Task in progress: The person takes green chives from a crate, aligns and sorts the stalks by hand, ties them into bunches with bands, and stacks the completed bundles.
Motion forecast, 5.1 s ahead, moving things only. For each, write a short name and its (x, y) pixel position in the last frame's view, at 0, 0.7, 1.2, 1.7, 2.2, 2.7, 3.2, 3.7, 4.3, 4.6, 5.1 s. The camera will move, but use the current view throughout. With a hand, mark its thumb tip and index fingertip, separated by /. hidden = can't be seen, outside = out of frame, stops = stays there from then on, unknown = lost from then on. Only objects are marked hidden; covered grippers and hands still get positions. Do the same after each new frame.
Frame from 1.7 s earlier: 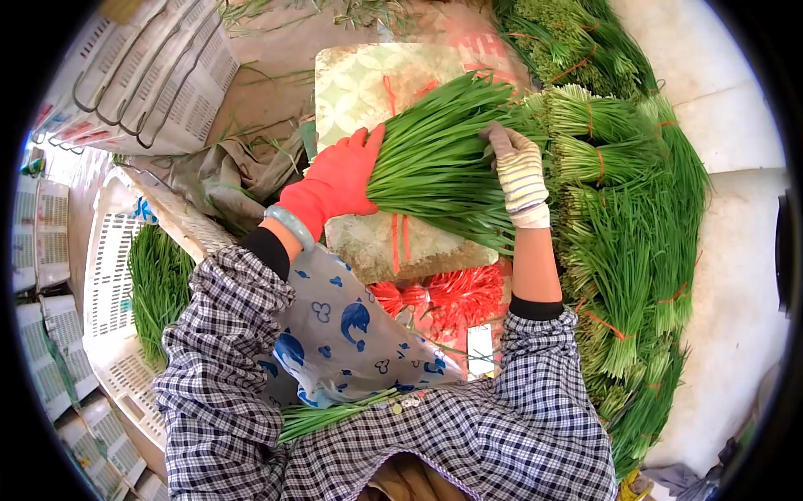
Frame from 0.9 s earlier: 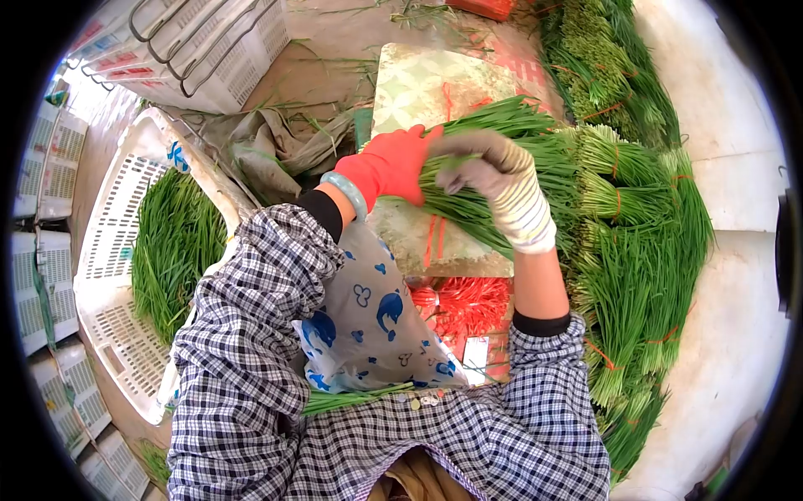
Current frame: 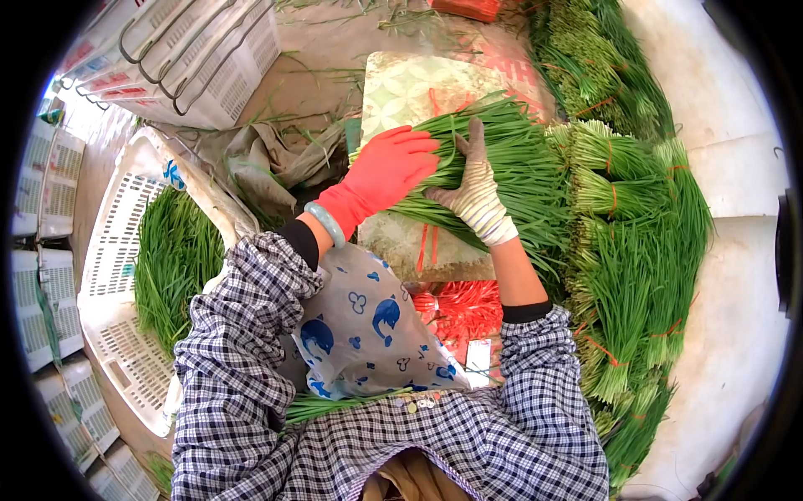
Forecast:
large bunch of green chives: (462, 169) (463, 174) (467, 179) (457, 179) (458, 179) (460, 179) (457, 174) (467, 186) (462, 186) stops
red tying band: (423, 247) (423, 247) (423, 247) (423, 227) (415, 248) (424, 202) (466, 223) (435, 182) (436, 197) stops
left hand: (430, 172)/(440, 150) (413, 199)/(405, 120) (408, 210)/(415, 150) (408, 200)/(412, 130) (406, 203)/(413, 138) (406, 205)/(416, 133) (405, 204)/(414, 141) (409, 203)/(416, 151) (422, 137)/(423, 133) (417, 143)/(413, 139) (416, 122)/(418, 132)
right hand: (422, 192)/(474, 123) (427, 198)/(444, 134) (421, 199)/(407, 157) (416, 260)/(419, 255) (431, 261)/(417, 244) (419, 219)/(424, 212) (457, 223)/(463, 219) (424, 149)/(430, 146) (422, 147)/(427, 147) (419, 148)/(424, 143) (417, 151)/(424, 150)

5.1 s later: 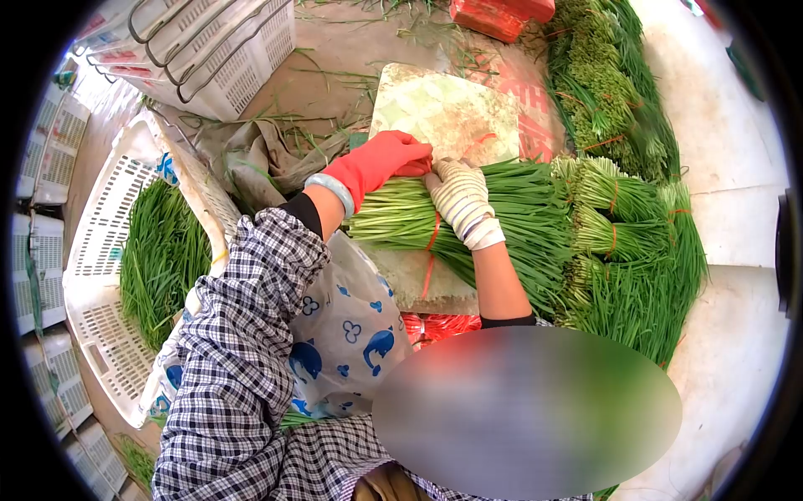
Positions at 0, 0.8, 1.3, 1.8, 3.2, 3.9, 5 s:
large bunch of green chives: (462, 219) (462, 217) (462, 220) (479, 228) (445, 133) (459, 254) (501, 253)
red tying band: (437, 223) (438, 221) (439, 219) (444, 206) hidden hidden (426, 232)
left hand: (429, 146)/(430, 156) (428, 141)/(431, 147) (435, 165)/(462, 128) (428, 240)/(432, 167) (401, 161)/(412, 116) (498, 211)/(499, 163) (428, 249)/(465, 179)
right hand: (426, 176)/(433, 175) (430, 173)/(435, 171) (427, 181)/(433, 177) (446, 237)/(447, 240) (431, 195)/(446, 169) (431, 267)/(418, 247) (400, 286)/(403, 262)

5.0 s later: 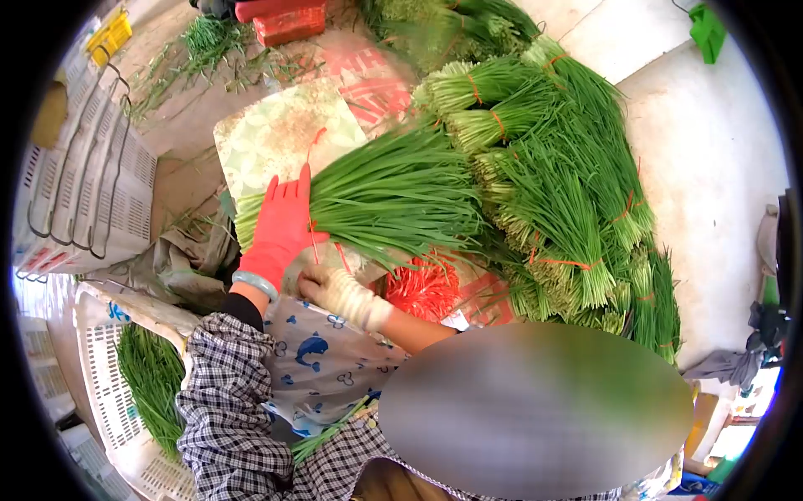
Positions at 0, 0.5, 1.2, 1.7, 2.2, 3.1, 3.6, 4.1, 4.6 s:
large bunch of green chives: (358, 200) (339, 217) (511, 108) (476, 168) stops
red tying band: (311, 228) (305, 216) (472, 81) (462, 99) stops
small handful of green chives: (329, 432) (329, 432) (329, 432) (332, 448) (329, 443) (272, 460) (293, 445) (271, 441) (270, 459)
left hand: (320, 240)/(303, 165) (337, 298)/(359, 263) (327, 289)/(333, 237) (307, 466)/(278, 423) (329, 479)/(320, 440) outside/(255, 476) (295, 492)/(293, 461) (266, 489)/(269, 447) (254, 499)/(270, 450)
right hand: (303, 284)/(297, 264) (378, 216)/(360, 174) (516, 120)/(524, 92) (465, 170)/(471, 144) (409, 388)/(384, 370) (220, 449)/(215, 438) (211, 443)/(183, 407) (185, 422)/(188, 416) (250, 464)/(238, 455)

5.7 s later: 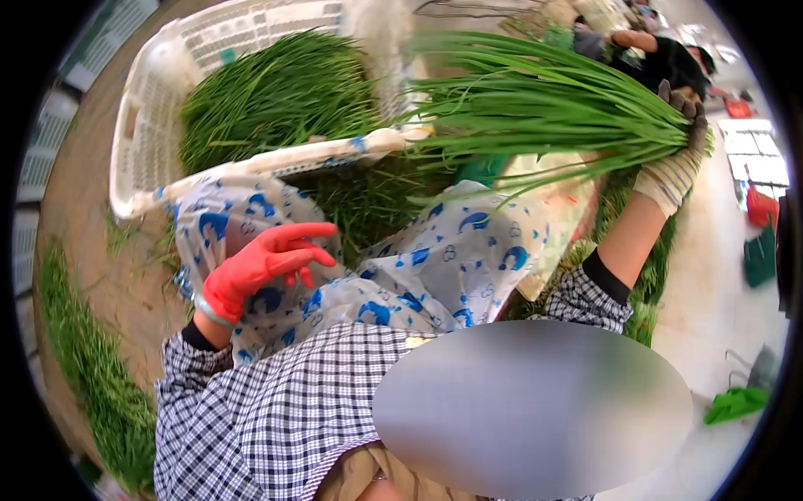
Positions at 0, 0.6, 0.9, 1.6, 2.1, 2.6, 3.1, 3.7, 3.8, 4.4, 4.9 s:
small handful of green chives: (565, 106) (670, 240) (572, 228) hidden hidden hidden hidden hidden hidden (563, 209) (563, 209)
white plastic crate of chives: (270, 100) (270, 100) (270, 100) (260, 111) (226, 113) (225, 114) (258, 110) stops
thick bunch of loose green chives: hidden hidden hidden hidden hidden (254, 99) (219, 71) (203, 23) (216, 23) (302, 96) outside
left hand: (316, 262)/(335, 237) (316, 200)/(325, 173) (320, 200)/(325, 172) (149, 79)/(147, 69) (129, 69)/(119, 52) (125, 74)/(113, 59) (172, 79)/(154, 75) (143, 11)/outside (146, 2)/outside (292, 31)/(302, 38) (285, 3)/outside
right hand: (701, 122)/(695, 109) (643, 183)/(643, 171) (531, 171)/(530, 165) (376, 81)/(367, 21) (215, 151)/(193, 115) (219, 132)/(209, 117) (213, 78)/(208, 67) outside outside (299, 37)/(312, 53) outside

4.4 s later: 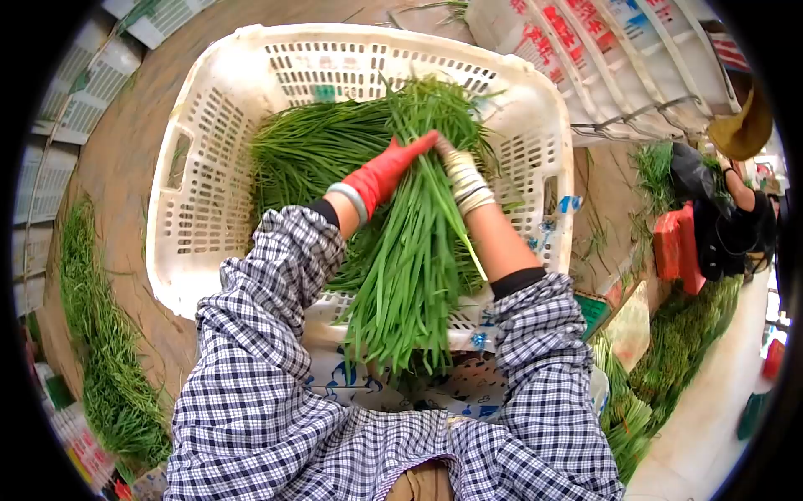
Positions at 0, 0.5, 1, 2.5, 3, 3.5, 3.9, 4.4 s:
thick bunch of loose green chives: (420, 219) (583, 332) (412, 438) (384, 448) (343, 447) (352, 454) (360, 448) (366, 440)
wisp of chive scraps: hidden hidden hidden hidden hidden (357, 418) (481, 391) (495, 371)
left hand: (434, 140)/(435, 138) (543, 384)/(627, 273) (373, 496)/(376, 453) (323, 482)/(326, 459) (284, 463)/(316, 454) (285, 452)/(315, 451) (288, 448)/(310, 454) (287, 443)/(301, 446)
right hand: (432, 135)/(435, 146) (593, 357)/(597, 251) (564, 374)/(549, 332) (489, 402)/(499, 388) (425, 396)/(429, 386) (387, 423)/(388, 403) (508, 408)/(495, 390) (501, 403)/(501, 382)

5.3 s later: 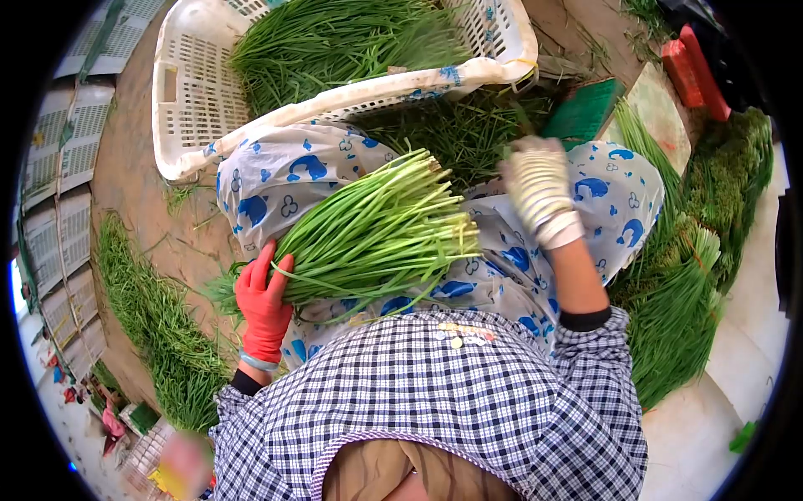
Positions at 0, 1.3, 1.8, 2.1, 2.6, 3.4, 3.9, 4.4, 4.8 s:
thick bunch of loose green chives: (361, 240) (361, 226) (370, 235) (374, 227) (382, 241) (391, 248) (384, 259) (381, 251) (397, 219)
left hand: (282, 281)/(291, 256) (284, 281)/(273, 238) (331, 339)/(338, 282) (340, 333)/(334, 269) (345, 336)/(336, 267) (345, 334)/(341, 269) (350, 328)/(342, 260) (338, 331)/(336, 253) (346, 333)/(339, 263)
right hand: (500, 167)/(507, 153) (506, 167)/(510, 165) (433, 155)/(422, 120) (479, 124)/(483, 77) (509, 102)/(504, 92) (490, 133)/(481, 129) (392, 205)/(388, 199) (500, 135)/(519, 109) (318, 294)/(331, 284)

